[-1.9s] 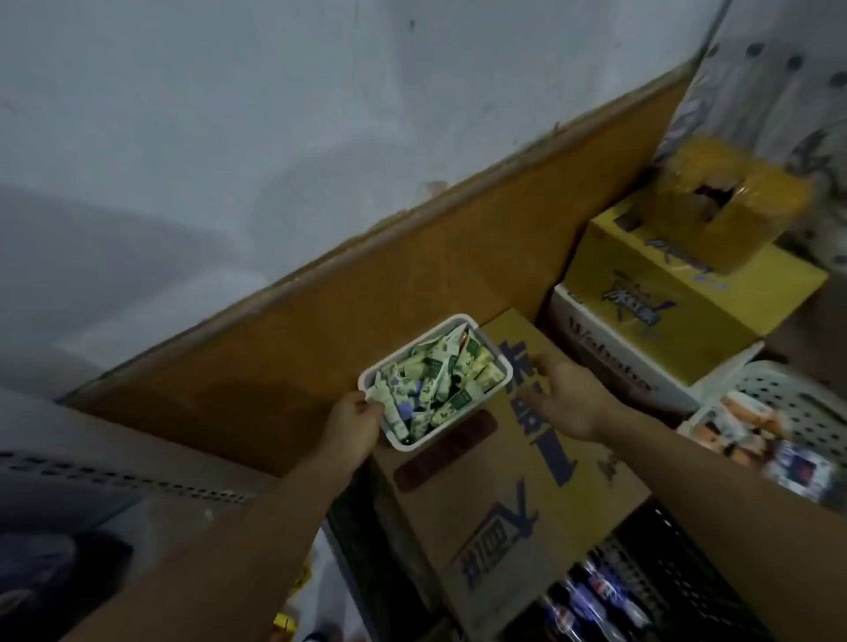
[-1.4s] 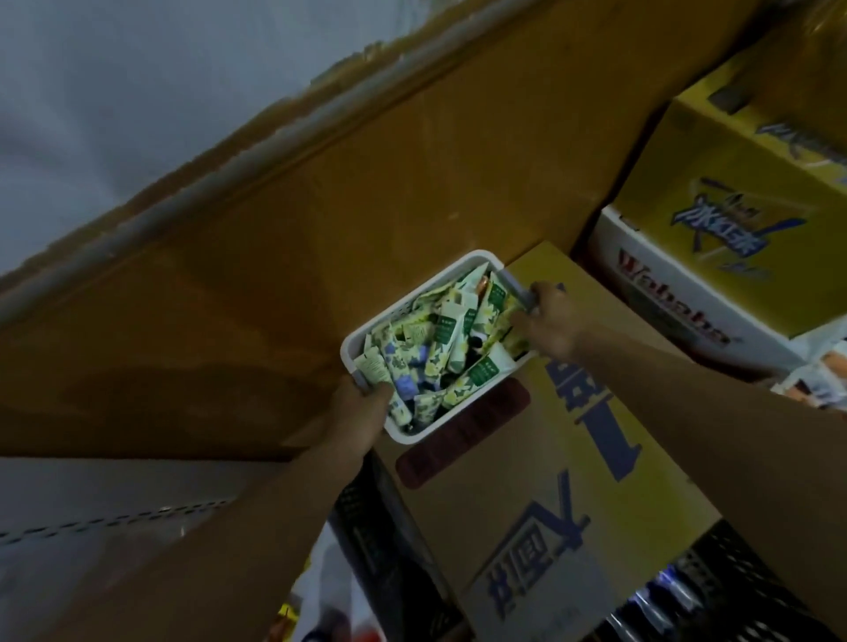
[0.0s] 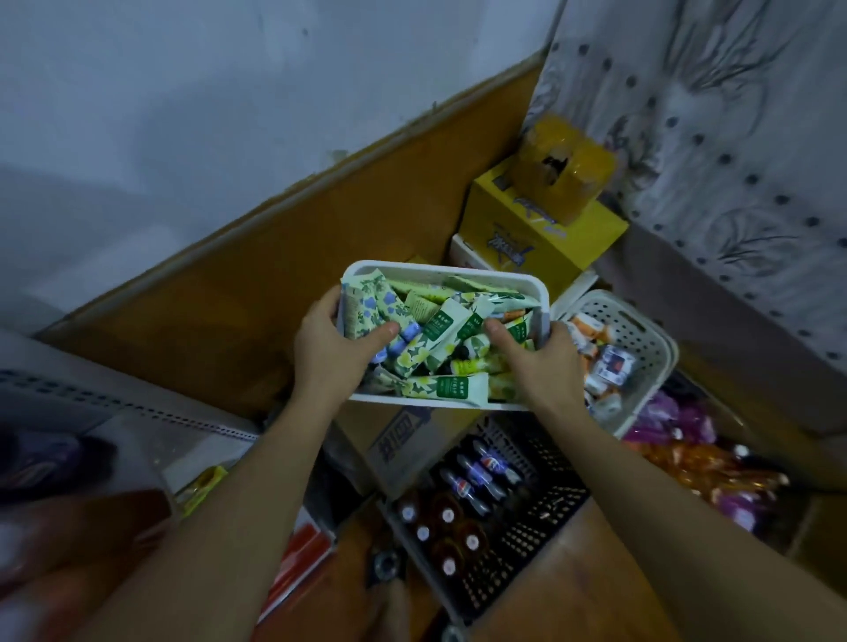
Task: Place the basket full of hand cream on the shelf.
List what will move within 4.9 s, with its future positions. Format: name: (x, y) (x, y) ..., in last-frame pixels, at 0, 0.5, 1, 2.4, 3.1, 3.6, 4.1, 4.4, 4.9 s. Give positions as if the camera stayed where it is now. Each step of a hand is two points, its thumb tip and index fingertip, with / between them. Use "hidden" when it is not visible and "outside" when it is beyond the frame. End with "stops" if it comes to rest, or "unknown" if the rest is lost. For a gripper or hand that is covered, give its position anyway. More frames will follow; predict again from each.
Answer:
white plastic basket of hand creams: (445, 336) (569, 402) outside hidden hidden hidden hidden hidden hidden
left hand: (399, 321)/(371, 288) (506, 374)/(442, 305) outside unknown
right hand: (491, 323)/(522, 334) (681, 372)/(713, 415) outside unknown

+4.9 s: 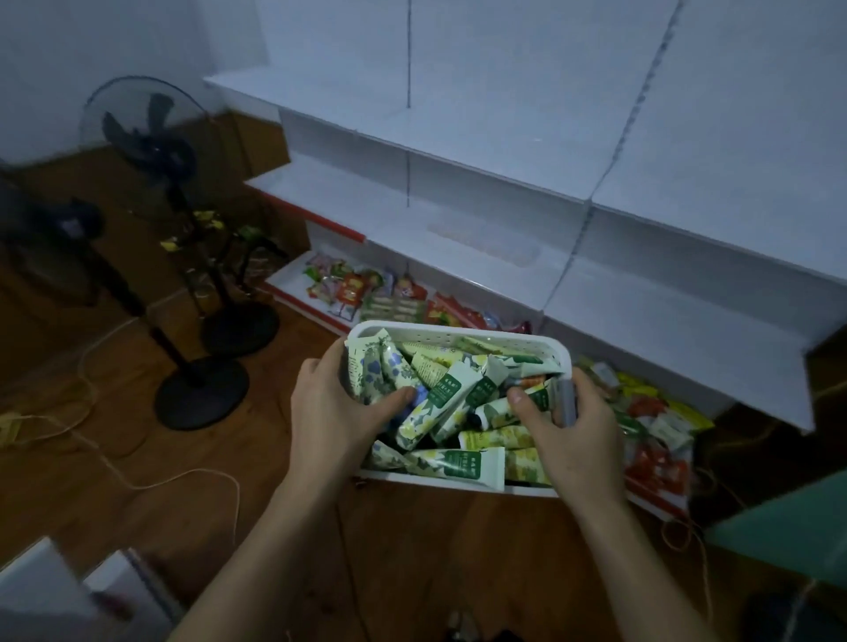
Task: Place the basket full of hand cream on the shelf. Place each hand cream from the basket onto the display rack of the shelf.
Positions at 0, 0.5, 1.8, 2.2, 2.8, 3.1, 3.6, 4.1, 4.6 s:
white plastic basket of hand creams: (458, 408) (339, 267) (446, 224) (454, 245) (458, 247) (499, 255) (565, 276) (590, 272) (589, 274)
left hand: (417, 386)/(377, 350) (309, 261)/(263, 233) (436, 208)/(426, 203) (445, 229)/(439, 225) (448, 232)/(445, 224) (489, 238)/(490, 232) (552, 254)/(553, 248) (576, 247)/(574, 244) (574, 246)/(574, 245)
right hand: (513, 389)/(539, 369) (371, 246)/(385, 242) (464, 217)/(479, 224) (469, 235)/(480, 242) (474, 237)/(500, 242) (512, 245)/(528, 259) (586, 266)/(597, 278) (619, 260)/(632, 269) (623, 261)/(628, 275)

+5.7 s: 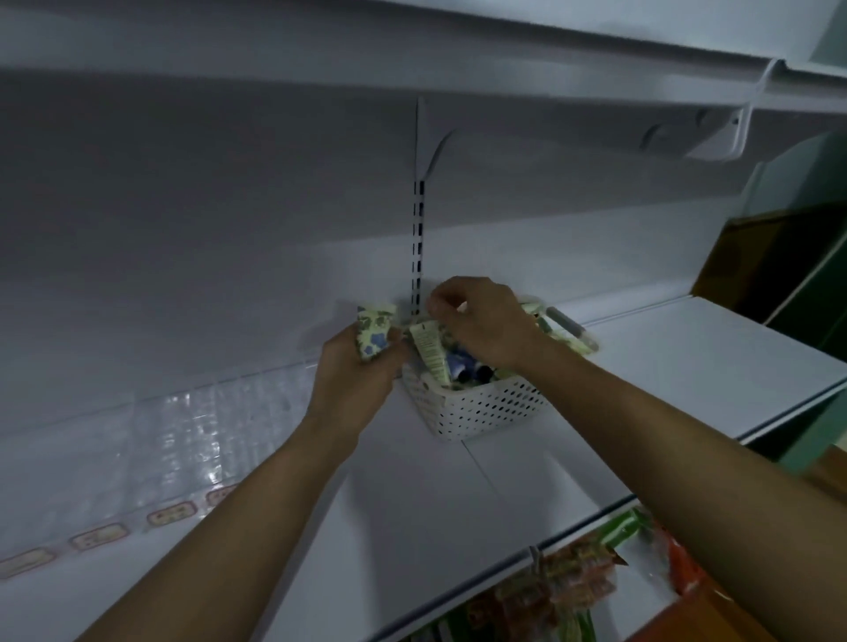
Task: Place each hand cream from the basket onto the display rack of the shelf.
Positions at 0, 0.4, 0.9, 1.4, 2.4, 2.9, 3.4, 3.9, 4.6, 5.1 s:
hand cream tube with dark green label: hidden hidden hidden hidden hidden (331, 341) (64, 474) outside outside outside
blue floral hand cream tube: (375, 334) (387, 315) (369, 323) (374, 320) (359, 318) (285, 349) outside outside outside outside
left hand: (403, 346)/(400, 353) (420, 321)/(425, 319) (403, 335)/(395, 329) (410, 350)/(389, 348) (400, 331)/(389, 324) (359, 365)/(337, 346) (96, 510)/(70, 491) outside outside outside
right hand: (432, 300)/(430, 305) (422, 261)/(423, 279) (432, 355)/(449, 348) (438, 310)/(436, 305) (432, 351)/(440, 330) (351, 321)/(338, 334) (68, 457)/(88, 456) outside outside outside

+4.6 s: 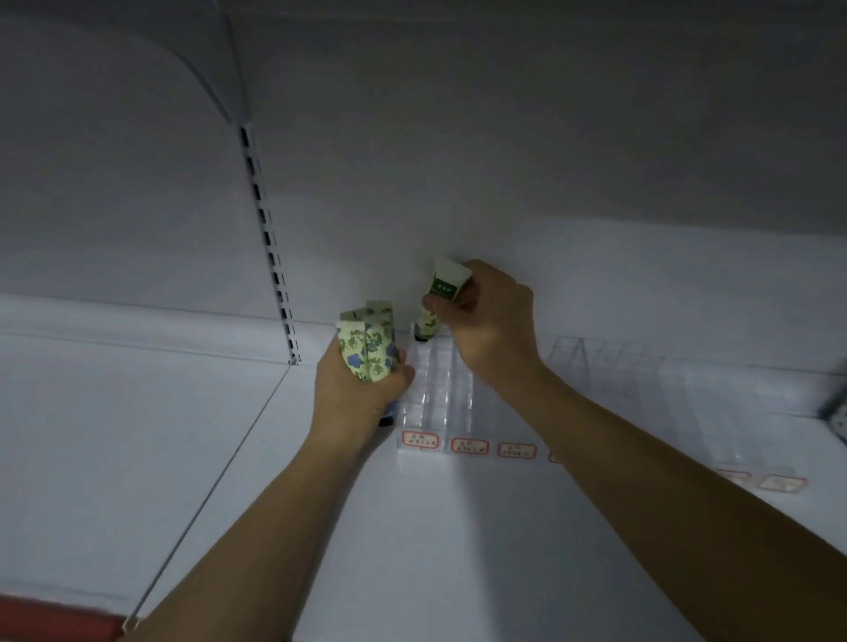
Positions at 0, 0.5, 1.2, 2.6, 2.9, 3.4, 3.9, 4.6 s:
hand cream tube with dark green label: (441, 297) (423, 307) stops
blue floral hand cream tube: hidden hidden (433, 345) (475, 292) stops
blue floral hand cream tube: hidden hidden hidden (399, 353) (428, 362) (510, 312) (471, 331) (471, 310)
blue floral hand cream tube: hidden hidden hidden (376, 331) (401, 349) (410, 340) (405, 337) (414, 336)
blue floral hand cream tube: (364, 349) (368, 351) (365, 351) (357, 359) (376, 368) (389, 370) (386, 368) (383, 366)
left hand: (407, 374)/(386, 354) (407, 379)/(388, 356) (413, 371)/(406, 367) (429, 389)/(402, 340) (440, 412)/(432, 359) (428, 372)/(425, 358) (417, 370)/(409, 338) (413, 369)/(404, 351)
right hand: (429, 295)/(440, 284) (411, 307)/(432, 306) (427, 330)/(423, 342) (471, 329)/(494, 314) (420, 372)/(420, 354) (521, 301)/(519, 302) (462, 320)/(478, 326) (464, 328)/(486, 316)

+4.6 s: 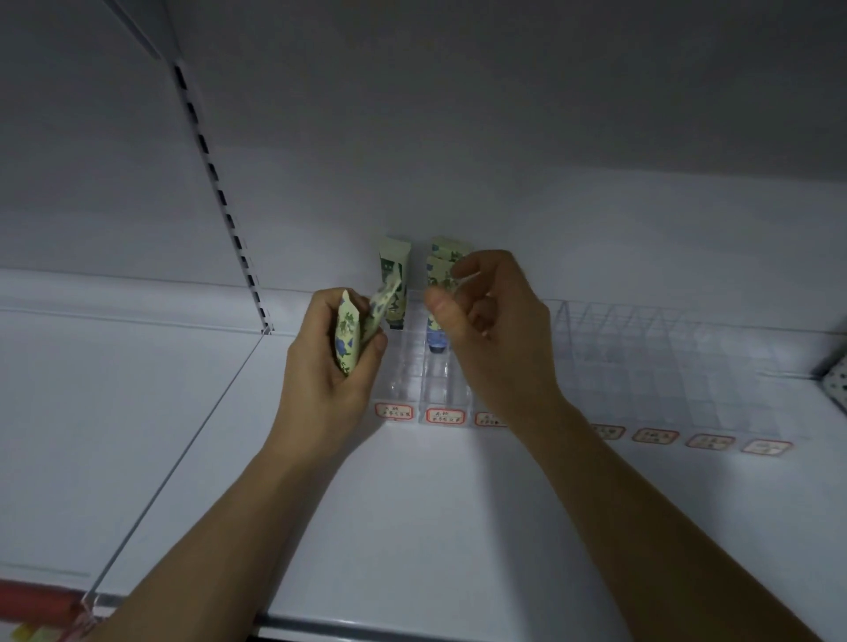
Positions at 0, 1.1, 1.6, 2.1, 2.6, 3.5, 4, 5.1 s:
blue floral hand cream tube: (381, 302) (441, 316) (437, 293) (437, 293) (437, 293) (437, 293) (437, 293) hidden
blue floral hand cream tube: (347, 334) (376, 350) (363, 336) (445, 313) (444, 330) (439, 347) (439, 347) hidden
left hand: (381, 337)/(368, 318) (398, 342)/(411, 323) (358, 366)/(363, 290) (431, 372)/(405, 306) (451, 420)/(415, 320) (427, 438)/(398, 375) (813, 447)/(789, 374) outside
right hand: (432, 292)/(456, 278) (443, 291)/(452, 308) (441, 296)/(462, 290) (462, 278)/(464, 267) (440, 305)/(444, 298) (533, 372)/(547, 345) outside outside

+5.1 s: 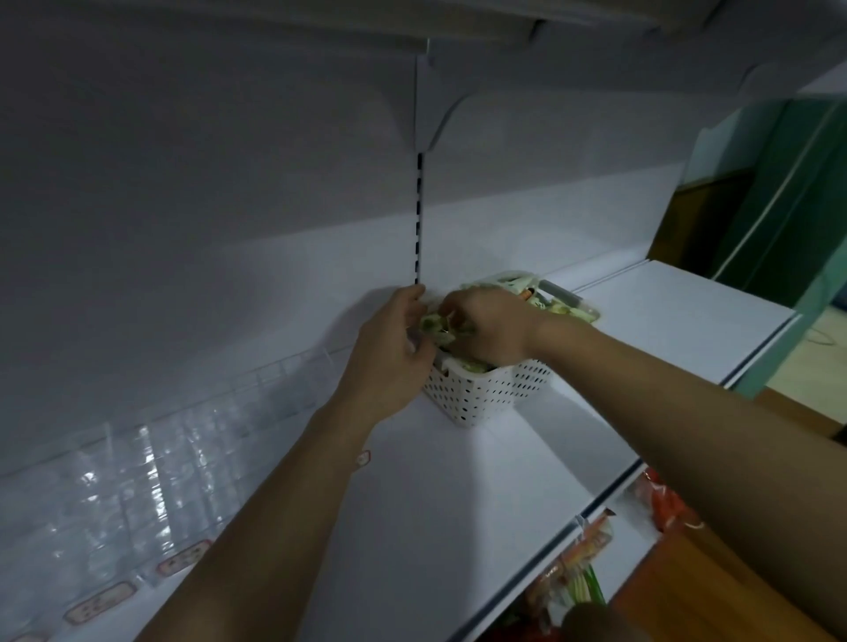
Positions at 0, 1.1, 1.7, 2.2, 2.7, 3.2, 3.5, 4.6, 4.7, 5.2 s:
bunch of blue and yellow floral hand cream tubes: (434, 324) (416, 289) (402, 281) (385, 292) (383, 283) (384, 282) (385, 284) (334, 303) (299, 318) outside
yellow-green floral hand cream tube: hidden hidden hidden hidden hidden hidden hidden (404, 299) (369, 306) (67, 402)
left hand: (428, 335)/(422, 286) (424, 315)/(419, 313) (411, 300)/(411, 298) (404, 322)/(398, 316) (424, 321)/(396, 297) (417, 321)/(413, 306) (426, 321)/(414, 306) (383, 342)/(369, 321) (350, 355)/(336, 333) (53, 491)/(52, 441)
right hand: (440, 343)/(443, 326) (460, 319)/(440, 307) (443, 235)/(432, 236) (440, 333)/(431, 305) (431, 248)/(418, 265) (455, 254)/(455, 262) (440, 265)/(424, 262) (418, 254)/(416, 255) (386, 266)/(382, 267) (27, 396)/(41, 386)

